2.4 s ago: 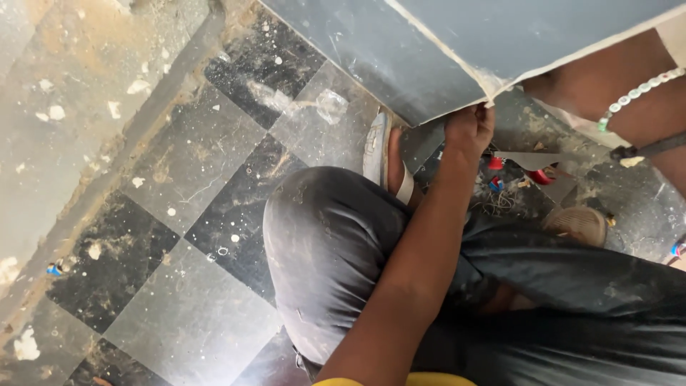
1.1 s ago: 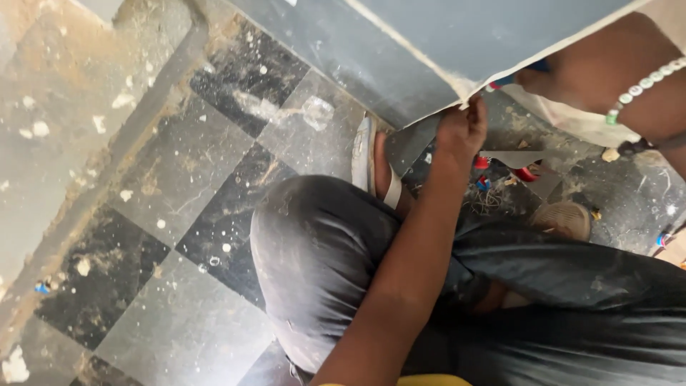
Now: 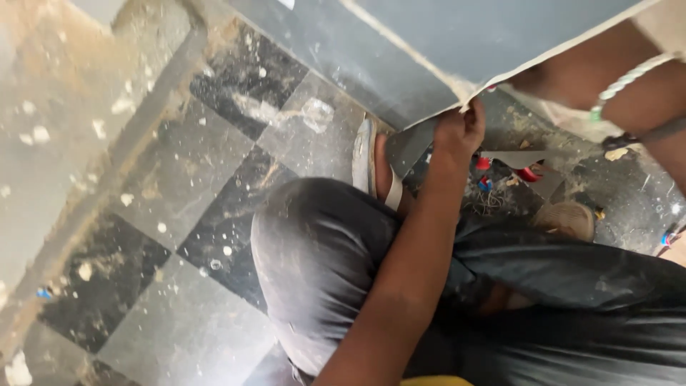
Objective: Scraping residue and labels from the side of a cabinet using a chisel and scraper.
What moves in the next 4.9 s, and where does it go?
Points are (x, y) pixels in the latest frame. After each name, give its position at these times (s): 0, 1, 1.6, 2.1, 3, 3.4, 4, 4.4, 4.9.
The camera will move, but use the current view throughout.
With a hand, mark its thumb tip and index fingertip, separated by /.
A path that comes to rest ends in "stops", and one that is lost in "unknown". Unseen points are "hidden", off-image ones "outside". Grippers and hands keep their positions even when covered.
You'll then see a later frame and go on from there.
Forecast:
chisel with blue and red handle: (493, 88) hidden hidden (563, 128) outside outside outside outside outside
left hand: (450, 91)/(458, 88) (445, 97)/(451, 90) (450, 102)/(450, 99) (454, 113)/(464, 117) (443, 103)/(405, 87) (457, 109)/(411, 87) (478, 109)/(432, 77) (489, 98)/(445, 71) (478, 100)/(424, 74)
right hand: (503, 71)/(508, 43) (489, 78)/(488, 54) (475, 99)/(474, 81) (598, 147)/(599, 133) outside outside outside outside outside

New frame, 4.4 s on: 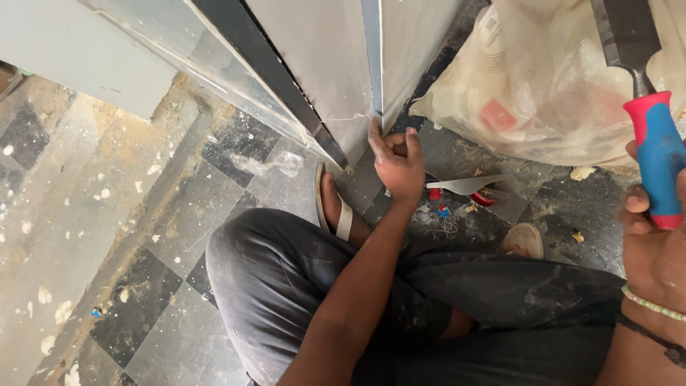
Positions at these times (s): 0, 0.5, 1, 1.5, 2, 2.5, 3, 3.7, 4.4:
chisel with blue and red handle: (647, 105) (566, 129) (420, 118) (406, 114) (406, 133) (375, 115) (386, 124) (362, 125) (387, 135)
left hand: (412, 132)/(376, 117) (417, 136)/(375, 122) (408, 140)/(429, 135) (402, 135)/(414, 141) (424, 143)/(428, 141) (413, 139)/(424, 134) (405, 140)/(420, 139) (400, 138)/(412, 133) (423, 149)/(428, 147)
right hand: (685, 172)/(673, 150) (621, 170)/(639, 149) (465, 102)/(467, 94) (486, 72)/(460, 118) (481, 100)/(453, 113) (408, 108)/(405, 106) (434, 105)/(419, 111) (396, 109)/(395, 136) (414, 114)/(419, 130)

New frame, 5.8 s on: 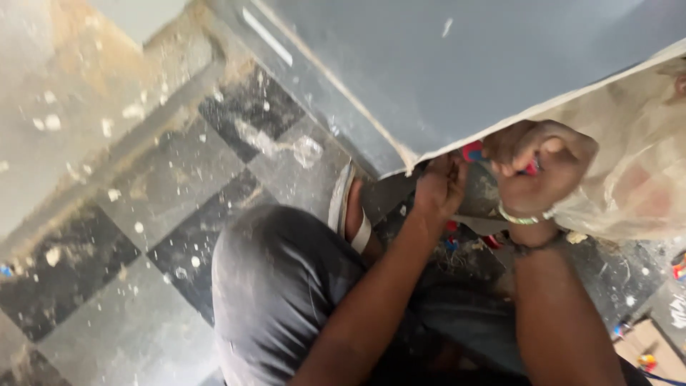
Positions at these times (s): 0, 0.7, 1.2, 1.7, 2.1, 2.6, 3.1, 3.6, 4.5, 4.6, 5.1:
chisel with blue and red handle: (472, 151) (466, 152) (468, 147) (470, 143) (472, 147) (470, 145) (576, 169) (595, 178) (500, 150) (497, 149) (501, 141)
left hand: (439, 153)/(448, 151) (436, 152)/(445, 151) (436, 149)/(447, 149) (433, 150)/(442, 150) (438, 149)/(447, 149) (432, 156)/(439, 155) (437, 152)/(404, 139) (426, 141)/(428, 144) (461, 160)/(443, 154) (478, 162)/(447, 144) (511, 172)/(450, 138)
right hand: (551, 141)/(512, 161) (558, 140)/(515, 171) (544, 121)/(509, 159) (555, 122)/(522, 155) (557, 113)/(517, 150) (545, 123)/(512, 158) outside/(652, 202) outside/(679, 208) (576, 146)/(527, 167) (563, 149)/(521, 163) (583, 119)/(541, 147)

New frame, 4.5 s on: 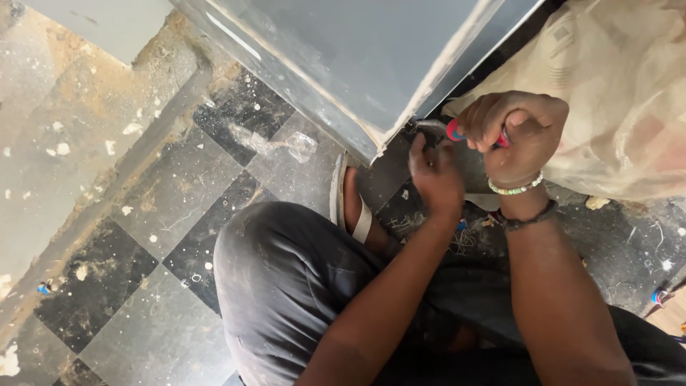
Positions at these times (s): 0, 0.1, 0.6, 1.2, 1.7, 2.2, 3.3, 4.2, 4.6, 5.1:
chisel with blue and red handle: (456, 130) (452, 128) (462, 119) (450, 135) (454, 127) (439, 149) (432, 145) (424, 143) (420, 147) (459, 144)
left hand: (442, 142)/(425, 138) (458, 142)/(424, 127) (493, 149)/(426, 121) (490, 146)/(437, 121) (486, 148)/(441, 122) (478, 157)/(448, 121) (460, 157)/(402, 128) (453, 153)/(397, 129) (447, 150)/(395, 134) (463, 157)/(403, 139)
right hand: (527, 115)/(490, 143) (513, 120)/(483, 140) (540, 83)/(508, 119) (552, 94)/(499, 145) (527, 83)/(493, 132) (493, 148)/(466, 166) (473, 101)/(467, 142) (458, 116)/(457, 146) (474, 128)/(454, 159) (517, 126)/(495, 151)

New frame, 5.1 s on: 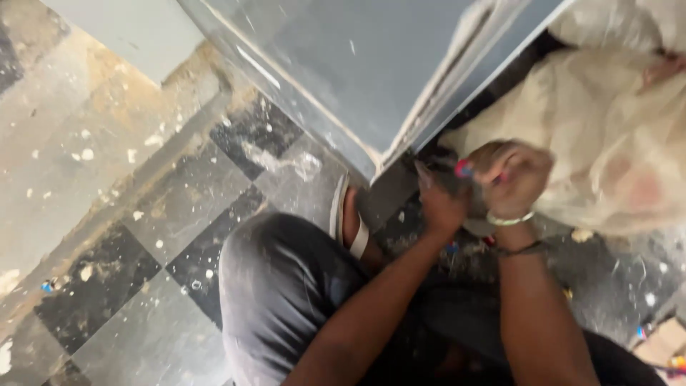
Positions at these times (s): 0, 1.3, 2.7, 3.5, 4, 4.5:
chisel with blue and red handle: (463, 168) (508, 164) (586, 150) (604, 174) (607, 179) (673, 222)
left hand: (468, 188)/(415, 169) (427, 171)/(416, 169) (482, 140)/(411, 119) unknown
right hand: (511, 153)/(494, 176) (595, 147)/(564, 171) outside outside outside outside/(579, 333)

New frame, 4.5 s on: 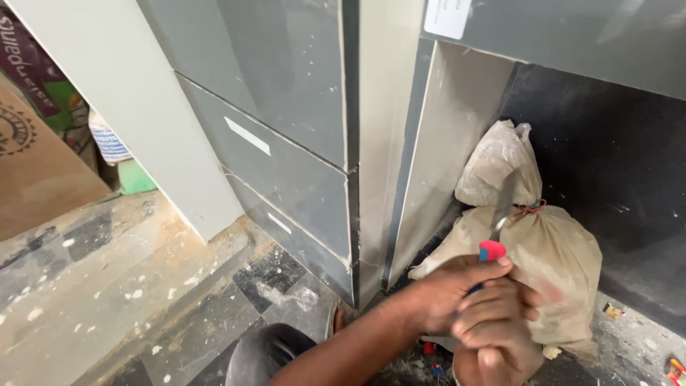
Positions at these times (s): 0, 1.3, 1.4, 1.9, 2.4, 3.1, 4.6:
chisel with blue and red handle: (492, 251) (390, 188) (390, 187) (394, 182) (395, 179) (395, 171) (398, 172)
left hand: (494, 256)/(513, 285) (401, 208)/(405, 218) (404, 207)/(407, 217) (396, 216)/(413, 233) (397, 214)/(410, 230) (399, 209)/(413, 226) (401, 210)/(413, 228)
right hand: (503, 341)/(487, 332) (400, 128)/(410, 139) (398, 123)/(407, 136) (396, 104)/(407, 126) (399, 99)/(409, 119) (396, 85)/(408, 108) (402, 92)/(412, 110)

